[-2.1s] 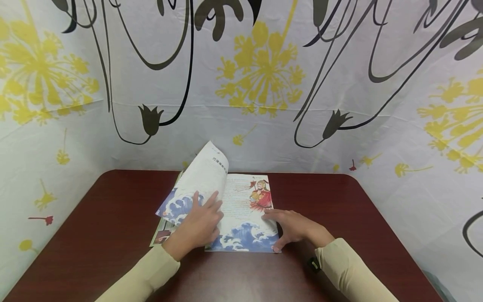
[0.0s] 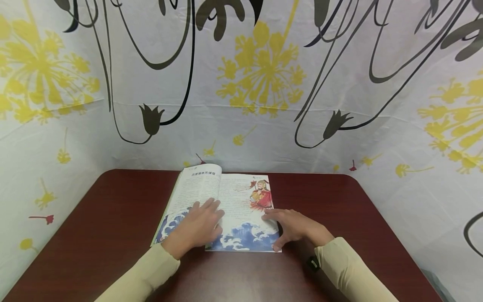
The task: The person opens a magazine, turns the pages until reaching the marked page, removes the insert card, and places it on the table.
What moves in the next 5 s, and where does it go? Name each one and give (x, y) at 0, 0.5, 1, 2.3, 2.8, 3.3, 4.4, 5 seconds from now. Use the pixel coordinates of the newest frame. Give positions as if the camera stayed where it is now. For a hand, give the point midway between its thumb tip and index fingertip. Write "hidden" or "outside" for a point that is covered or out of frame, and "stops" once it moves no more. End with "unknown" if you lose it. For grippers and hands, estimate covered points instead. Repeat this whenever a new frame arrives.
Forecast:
left hand: (225, 220) (241, 232) (241, 237) (237, 226) (243, 213) (239, 211) (229, 219) (225, 220)
right hand: (272, 233) (271, 231) (269, 231) (276, 215) (281, 215) (275, 223) (273, 232) (273, 232)

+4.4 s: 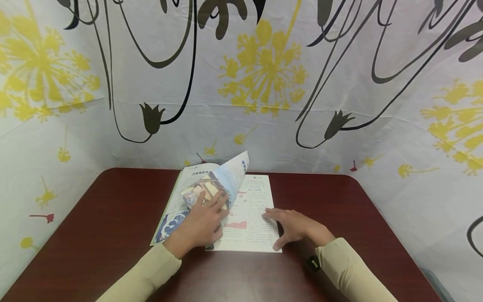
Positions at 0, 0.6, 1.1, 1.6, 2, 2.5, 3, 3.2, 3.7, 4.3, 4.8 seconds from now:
left hand: (229, 218) (225, 220) (221, 221) stops
right hand: (273, 232) (273, 232) (273, 232) (273, 232) (272, 230) (262, 211) (249, 205) (246, 208) (243, 208) (242, 209) (245, 205)

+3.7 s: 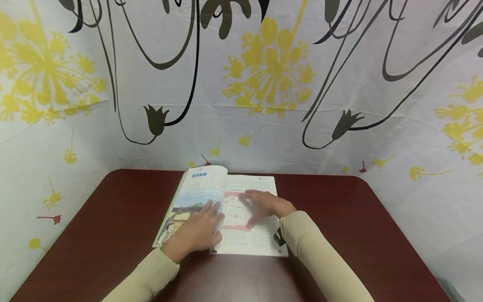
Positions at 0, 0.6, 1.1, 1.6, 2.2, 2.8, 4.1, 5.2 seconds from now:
pink and white insert card: (238, 211) (238, 211) (239, 213) (239, 216) (239, 217) (242, 215) (300, 209) (313, 219)
right hand: (248, 210) (247, 211) (250, 207) (251, 207) (254, 202) (256, 196) (316, 192) (325, 202)

